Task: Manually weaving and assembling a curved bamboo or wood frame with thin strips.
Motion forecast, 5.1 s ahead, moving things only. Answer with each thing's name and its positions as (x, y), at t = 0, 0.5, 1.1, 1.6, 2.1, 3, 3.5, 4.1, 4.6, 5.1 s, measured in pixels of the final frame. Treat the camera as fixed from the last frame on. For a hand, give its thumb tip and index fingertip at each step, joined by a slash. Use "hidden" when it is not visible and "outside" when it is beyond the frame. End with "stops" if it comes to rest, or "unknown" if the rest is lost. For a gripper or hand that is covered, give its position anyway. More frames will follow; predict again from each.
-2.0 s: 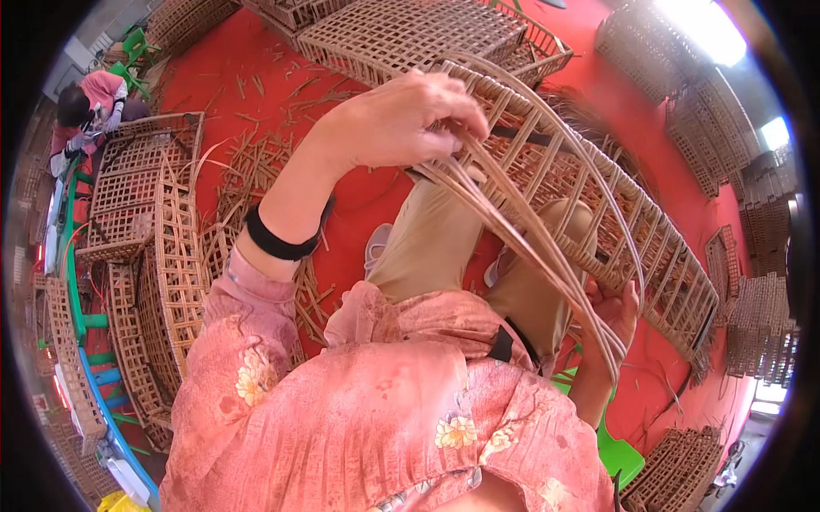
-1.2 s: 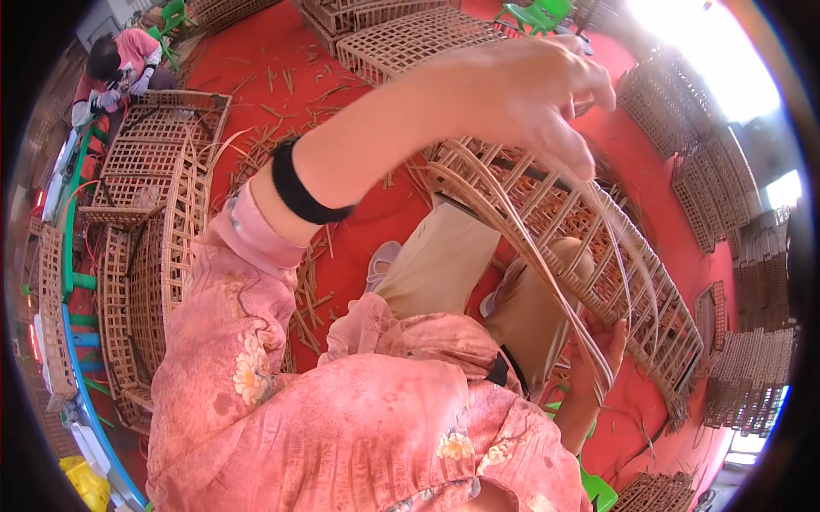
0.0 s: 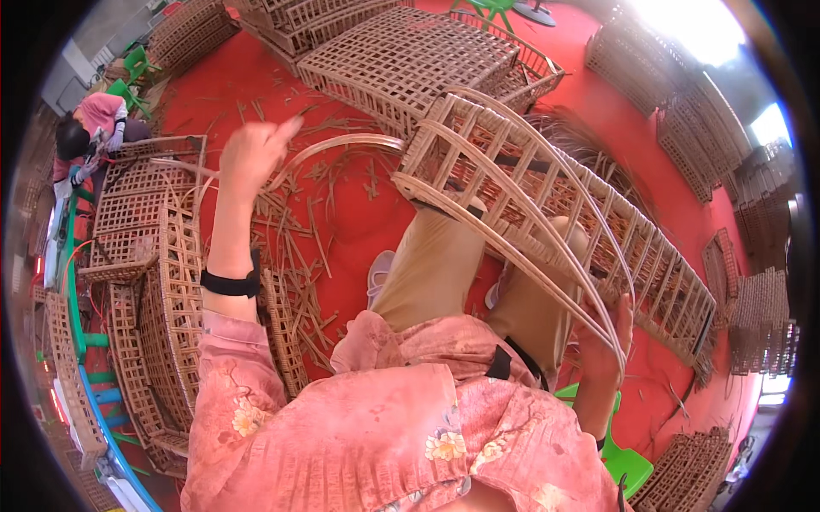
bundle of thin weaving strips: (538, 243) (528, 247) (538, 250) (621, 284) (639, 288) (678, 324) (679, 338) (671, 343) (664, 356) (536, 233)
left hand: (297, 124)/(279, 152) outside (348, 54)/(349, 68) (564, 263)/(543, 241) (627, 264)/(608, 266) (652, 279)/(629, 278) (642, 301)/(626, 276) (641, 300)/(626, 274) (639, 321)/(640, 299) (261, 57)/(256, 70)
right hand: (629, 295)/(608, 285) (626, 309)/(603, 294) (602, 413)/(630, 286) (711, 372)/(676, 275) (683, 321)/(681, 295) (732, 373)/(719, 374) (729, 396)/(722, 392) (718, 401)/(718, 396) (712, 416)/(708, 410) (663, 297)/(642, 288)

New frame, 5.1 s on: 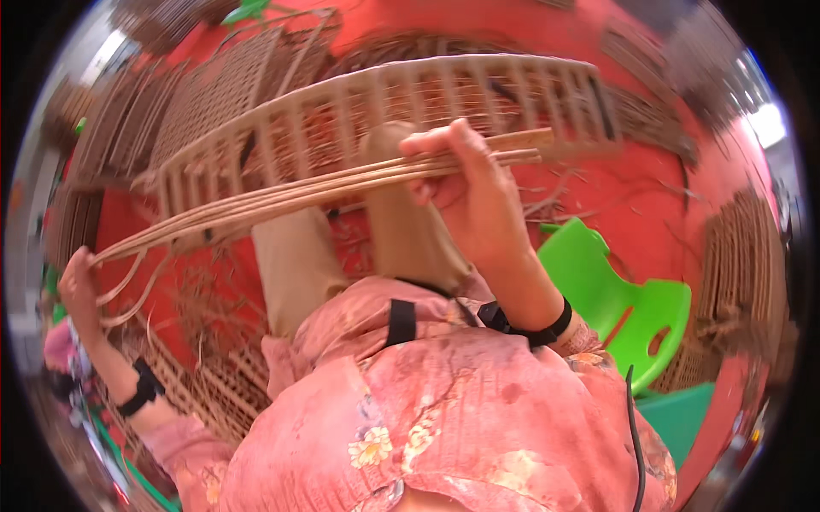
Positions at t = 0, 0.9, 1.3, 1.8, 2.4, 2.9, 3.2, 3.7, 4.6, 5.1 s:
long woven basket frame: (384, 128) (384, 128) (384, 128) (384, 128) (384, 128) (384, 128) (384, 128) (388, 112) (383, 117) (393, 113)
bundle of thin weaving strips: (282, 197) (205, 332) (208, 338) (202, 340) (222, 332) (228, 326) (219, 325) (171, 325) (156, 309) (149, 302)
left hand: (86, 255)/(93, 260) (273, 287)/(254, 251) (277, 294)/(258, 261) (268, 296)/(249, 261) (247, 280)/(252, 273) (229, 284)/(235, 274) (227, 285)/(230, 275) (175, 247)/(170, 240) (179, 234)/(180, 223) (186, 219)/(190, 208)
right hand: (465, 124)/(423, 140) (293, 239)/(286, 193) (279, 232)/(280, 178) (262, 233)/(274, 224) (248, 251)/(255, 249) (236, 251)/(246, 246) (224, 255)/(230, 247) (201, 205)/(193, 172) (204, 199)/(187, 176) (209, 204)/(196, 187)

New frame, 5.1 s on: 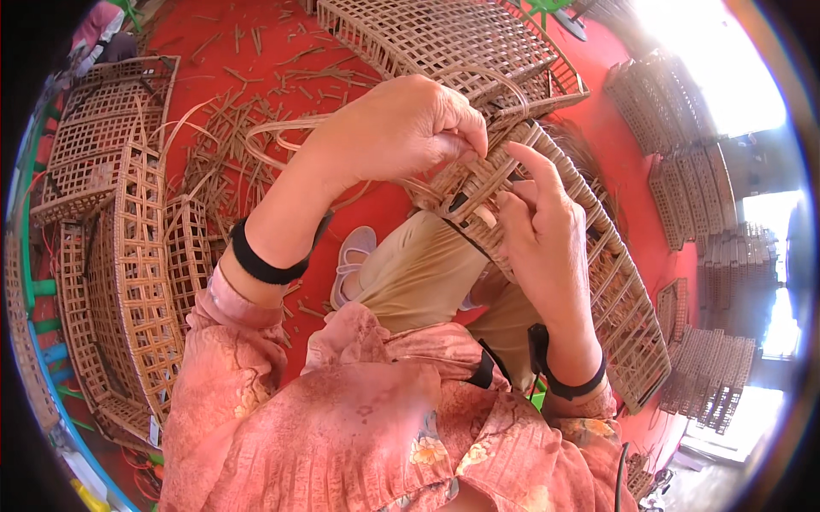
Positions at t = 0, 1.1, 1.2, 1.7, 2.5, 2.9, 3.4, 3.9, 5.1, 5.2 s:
long woven basket frame: (570, 237) (574, 253) (574, 252) (570, 250) (562, 253) (558, 256) (555, 251) (552, 248) (561, 258) (562, 259)
bundle of thin weaving strips: (275, 138) (362, 167) (362, 166) (372, 160) (412, 159) (425, 162) (468, 178) (491, 188) (562, 251) (563, 252)
left hand: (456, 153)/(474, 153) (530, 199)/(543, 175) (525, 201)/(544, 175) (524, 208)/(547, 176) (546, 244)/(569, 220) (549, 252)/(574, 231) (579, 283)/(592, 266) (585, 291)/(598, 276) (604, 365)/(628, 353) (606, 361)/(630, 351)
right hand: (512, 198)/(511, 158) (561, 239)/(571, 202) (557, 239)/(569, 197) (546, 231)/(545, 194) (580, 274)/(583, 232) (577, 276)/(575, 234) (602, 321)/(607, 297) (607, 301)/(614, 269) (625, 365)/(637, 347) (626, 362)/(638, 343)

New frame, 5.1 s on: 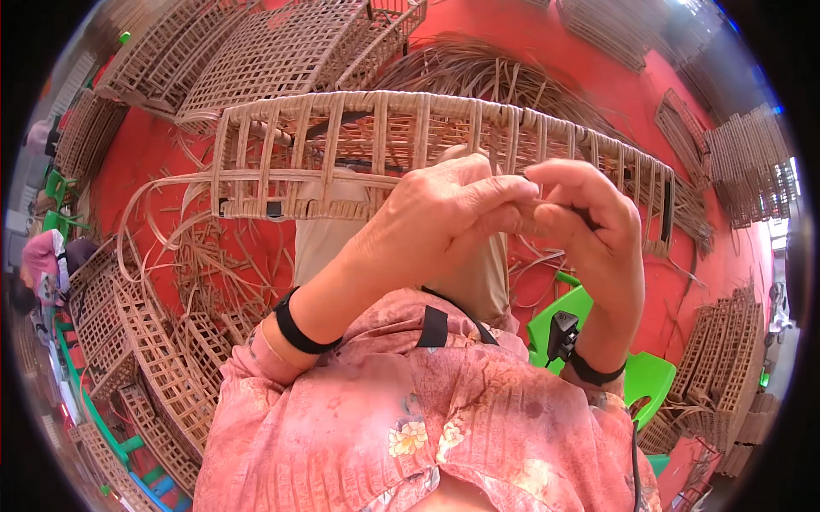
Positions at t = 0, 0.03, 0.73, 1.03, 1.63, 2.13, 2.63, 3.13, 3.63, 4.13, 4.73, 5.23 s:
long woven basket frame: (448, 154) (452, 154) (459, 159) (461, 158) (464, 158) (467, 156) (469, 155) (468, 156) (466, 156) stops
bundle of thin weaving strips: (282, 177) (284, 176) (301, 175) (303, 174) (329, 164) (350, 161) (354, 160) (354, 161) (353, 160) (356, 159) stops
left hand: (510, 231)/(533, 194) (511, 225)/(534, 190) (478, 171)/(494, 154) (489, 175)/(507, 139) (514, 161)/(520, 137) (541, 174)/(546, 161) (541, 166)/(538, 156) (545, 164)/(536, 155) (548, 162)/(541, 153) (554, 165)/(569, 151) stops
right hand: (538, 214)/(532, 178) (538, 208)/(533, 172) (541, 156)/(532, 129) (524, 170)/(511, 126) (561, 188)/(552, 132) (589, 172)/(579, 145) (574, 181)/(554, 140) (585, 177)/(565, 139) (580, 175)/(564, 138) (578, 168)/(567, 133) (581, 176)/(575, 143) (579, 186)/(576, 145)

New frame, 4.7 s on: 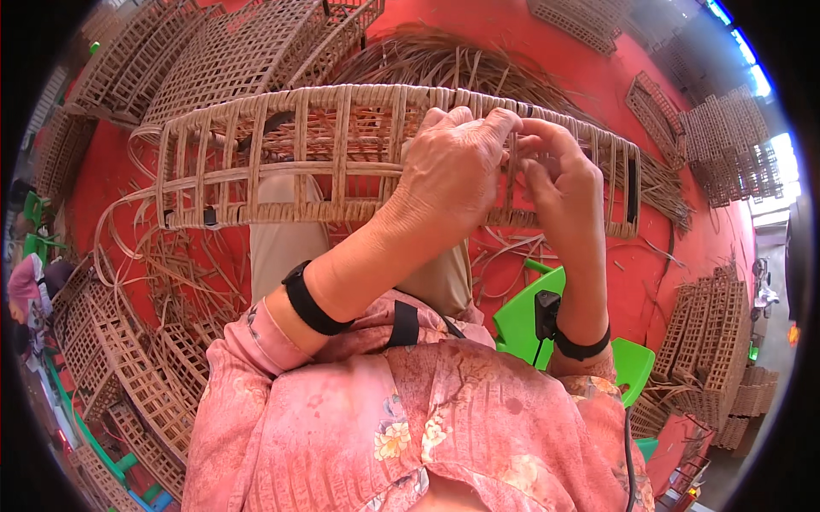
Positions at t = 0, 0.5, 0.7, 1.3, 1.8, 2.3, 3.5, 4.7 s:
long woven basket frame: (395, 151) (392, 152) (394, 151) (414, 151) (411, 150) (420, 147) (395, 190) (399, 182)
bundle of thin weaving strips: (295, 168) (292, 168) (314, 163) (355, 158) (355, 158) (388, 154) (378, 208) (382, 201)
left hand: (503, 155)/(514, 130) (502, 152)/(509, 131) (513, 144)/(515, 126) (550, 167)/(548, 150) (557, 176)/(553, 159) (617, 200)/(621, 181) (555, 230)/(558, 218) (578, 212)/(573, 203)
right hand: (529, 161)/(521, 126) (527, 173)/(522, 129) (560, 180)/(558, 131) (583, 169)/(580, 137) (576, 184)/(568, 151) (648, 202)/(650, 172) (586, 241)/(592, 207) (603, 219)/(623, 185)

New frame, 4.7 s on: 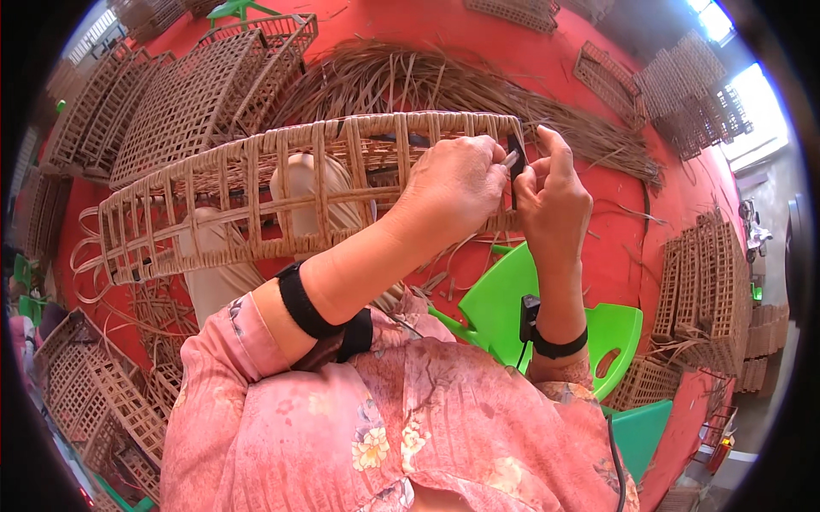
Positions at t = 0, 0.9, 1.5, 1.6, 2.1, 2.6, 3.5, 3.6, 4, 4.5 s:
long woven basket frame: (314, 182) (277, 158) (245, 183) (243, 183) (252, 186) (253, 183) (274, 181) (272, 180) (274, 182) (282, 184)
bundle of thin weaving strips: (301, 202) (260, 182) (226, 211) (226, 211) (242, 210) (236, 207) (260, 191) (265, 199) (323, 186) (363, 183)
left hand: (495, 168)/(493, 163) (506, 185)/(498, 178) (70, 266)/(83, 270) (74, 272)/(88, 281) (98, 291)/(110, 293) (98, 260)/(100, 250) (185, 249)/(168, 226) (190, 259)/(171, 232) (209, 218)/(172, 173) (327, 241)/(303, 191)
right hand: (529, 171)/(540, 130) (559, 167)/(547, 153) (580, 154)/(569, 145) (583, 153)/(571, 144) (603, 155)/(588, 148) (599, 158)/(587, 152) (611, 147)/(601, 141) (610, 145)/(600, 140) (606, 152)/(595, 146) (606, 140)/(594, 133)

